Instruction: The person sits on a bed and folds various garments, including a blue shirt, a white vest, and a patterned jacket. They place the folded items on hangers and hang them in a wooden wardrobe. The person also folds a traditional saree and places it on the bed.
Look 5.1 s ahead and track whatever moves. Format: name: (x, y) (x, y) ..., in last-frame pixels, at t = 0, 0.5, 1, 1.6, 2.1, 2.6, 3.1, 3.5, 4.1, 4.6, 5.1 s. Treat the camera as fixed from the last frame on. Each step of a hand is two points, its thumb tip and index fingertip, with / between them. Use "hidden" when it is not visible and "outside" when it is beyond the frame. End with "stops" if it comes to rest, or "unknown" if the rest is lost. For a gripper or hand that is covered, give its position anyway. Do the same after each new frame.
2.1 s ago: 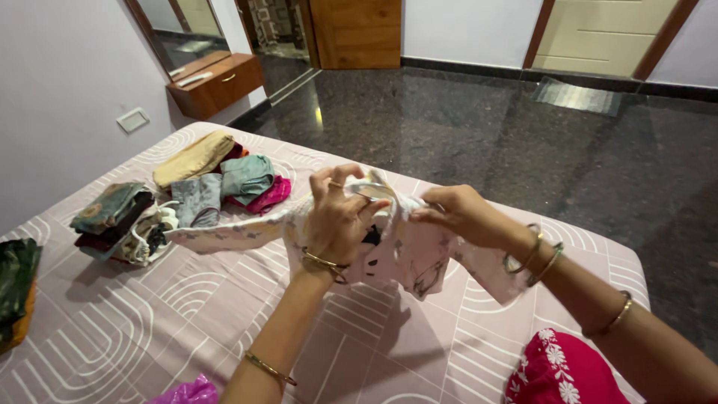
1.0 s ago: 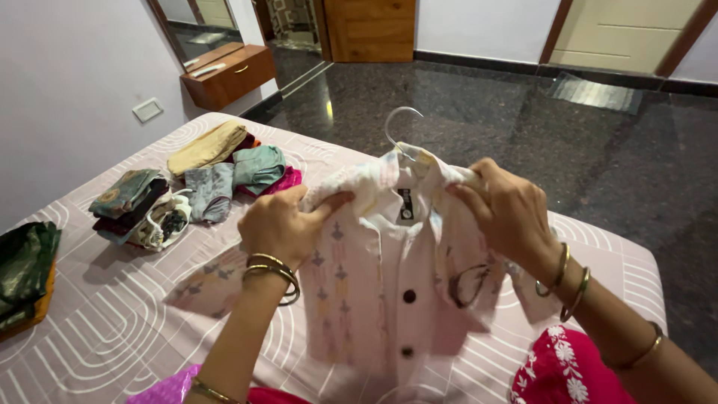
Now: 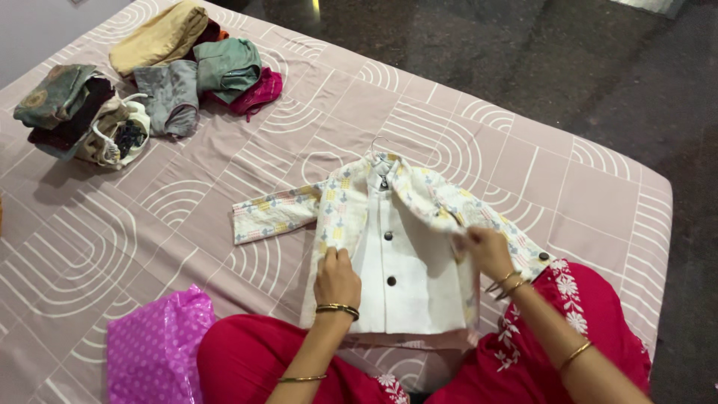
left hand: (345, 265)/(345, 256) (363, 296)/(365, 276) (431, 261)/(428, 243) (479, 238)/(457, 228) (382, 298)/(366, 283) (377, 230)/(380, 196) (372, 228)/(377, 213) (359, 203)/(364, 197) (310, 206)/(298, 209) (380, 285)/(359, 254) (373, 306)/(367, 283)
right hand: (461, 237)/(466, 247) (431, 269)/(443, 258) (476, 238)/(475, 241) (488, 221)/(478, 234) (416, 289)/(407, 269) (393, 218)/(410, 215) (393, 200)/(399, 204) (395, 166)/(396, 164) (384, 163)/(385, 163) (401, 236)/(401, 218) (433, 308)/(432, 276)

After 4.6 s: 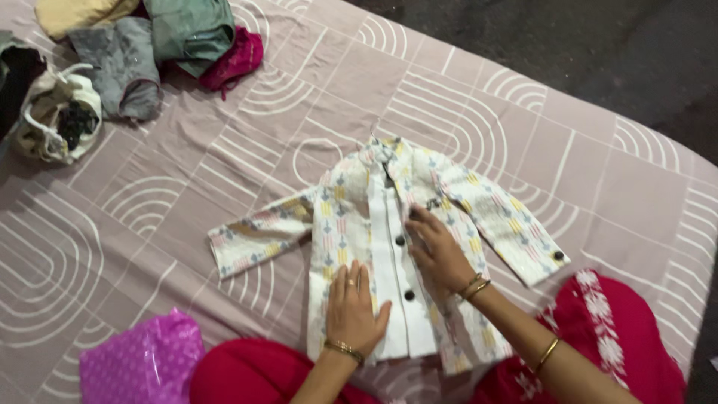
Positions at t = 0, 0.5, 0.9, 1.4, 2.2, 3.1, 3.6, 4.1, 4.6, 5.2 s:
white patterned child's jacket on a hanger: (398, 252) (403, 262) (397, 249) (397, 252) (398, 256) (394, 240) (468, 127) outside hidden hidden
left hand: (386, 303)/(361, 268) (380, 332)/(372, 305) (404, 341)/(405, 323) (267, 227)/(257, 254) (267, 157)/(265, 156) (336, 172)/(313, 179) (252, 56)/(244, 61) unknown
right hand: (409, 245)/(409, 223) (448, 329)/(446, 292) (398, 330)/(402, 287) (355, 184)/(373, 191) (372, 197)/(386, 200) (448, 174)/(453, 146) (586, 17)/outside unknown

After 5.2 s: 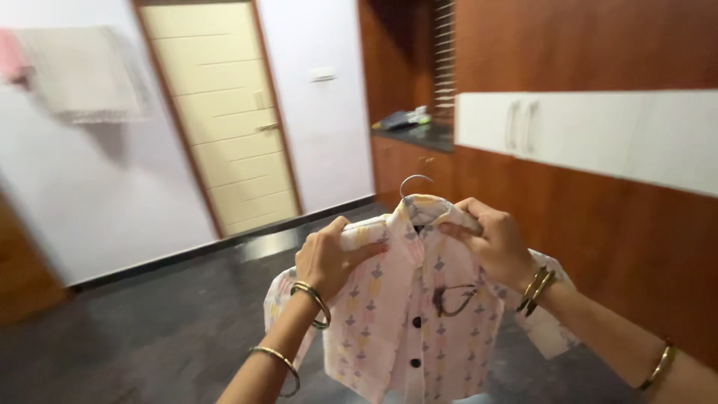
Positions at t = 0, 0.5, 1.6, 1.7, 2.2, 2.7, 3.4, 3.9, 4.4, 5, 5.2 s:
white patterned child's jacket on a hanger: (413, 309) (588, 274) outside outside outside outside outside outside outside outside outside
left hand: (387, 248)/(349, 241) (550, 225)/(509, 219) outside outside outside outside outside outside outside outside outside
right hand: (440, 227)/(445, 217) (634, 235)/(654, 204) outside outside outside outside outside outside outside outside outside

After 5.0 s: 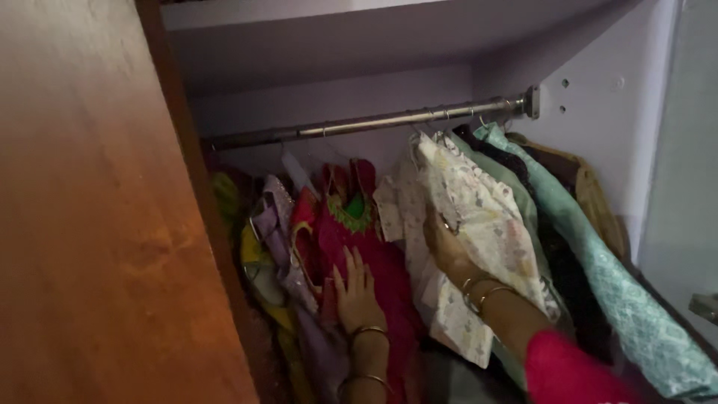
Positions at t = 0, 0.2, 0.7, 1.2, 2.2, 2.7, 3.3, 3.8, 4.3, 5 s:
white patterned child's jacket on a hanger: (460, 247) (450, 257) (447, 265) (440, 252) outside hidden hidden hidden hidden hidden
left hand: (373, 296)/(367, 263) (377, 297)/(370, 265) (374, 264)/(372, 240) (408, 278)/(410, 235) outside/(414, 381) outside outside unknown
right hand: (442, 250)/(429, 225) (414, 300)/(415, 284) (430, 274)/(414, 229) (454, 301)/(423, 242) outside/(462, 355) outside outside unknown

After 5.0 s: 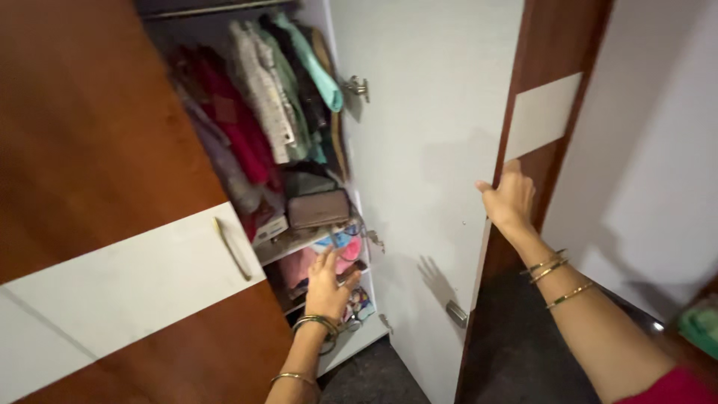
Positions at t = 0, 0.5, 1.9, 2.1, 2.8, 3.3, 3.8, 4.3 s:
wooden wardrobe door with white band: (432, 180) (341, 211) (136, 198) (77, 184) stops
wooden wardrobe door with white band: (544, 118) (544, 118) (544, 118) (544, 118) (544, 118) (363, 152) (431, 137) (485, 124)
left hand: (358, 277)/(342, 249) (335, 284)/(312, 246) (190, 298)/(165, 270) (250, 253)/(238, 222) (315, 249)/(311, 222) (338, 245)/(324, 209) (440, 190)/(428, 173) (479, 195)/(481, 178)
right hand: (478, 182)/(501, 178) (316, 227)/(337, 210) (297, 271)/(279, 250) (326, 249)/(327, 229) (361, 227)/(367, 222) (350, 229)/(362, 222) (432, 207)/(434, 204) (528, 189)/(532, 191)

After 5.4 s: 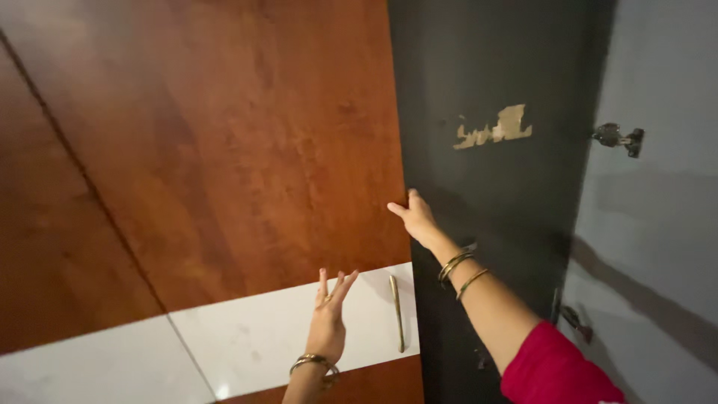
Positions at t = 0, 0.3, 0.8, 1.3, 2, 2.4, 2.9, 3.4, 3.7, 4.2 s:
wooden wardrobe door with white band: (264, 202) (259, 219) (223, 256) (162, 259) (268, 292) (268, 292) (268, 292) hidden hidden hidden
dark steel cupboard door with torn sticker: (499, 224) (499, 224) (499, 224) (499, 224) (499, 224) (549, 277) (563, 278) (599, 266) stops
left hand: (328, 318)/(355, 273) (324, 292)/(343, 244) (263, 334)/(239, 318) (152, 397)/outside (394, 387)/(426, 344) outside/(440, 365) (420, 345)/(417, 305) (532, 255)/(524, 225) (544, 256)/(572, 219) (469, 219)/(468, 188)
right hand: (390, 204)/(403, 197) (359, 212)/(379, 200) (238, 325)/(254, 307) (183, 383)/(202, 347) (458, 336)/(468, 329) (464, 348)/(476, 351) (463, 344)/(480, 373) (529, 216)/(565, 198) (603, 206)/(628, 183) (560, 184)/(611, 147)

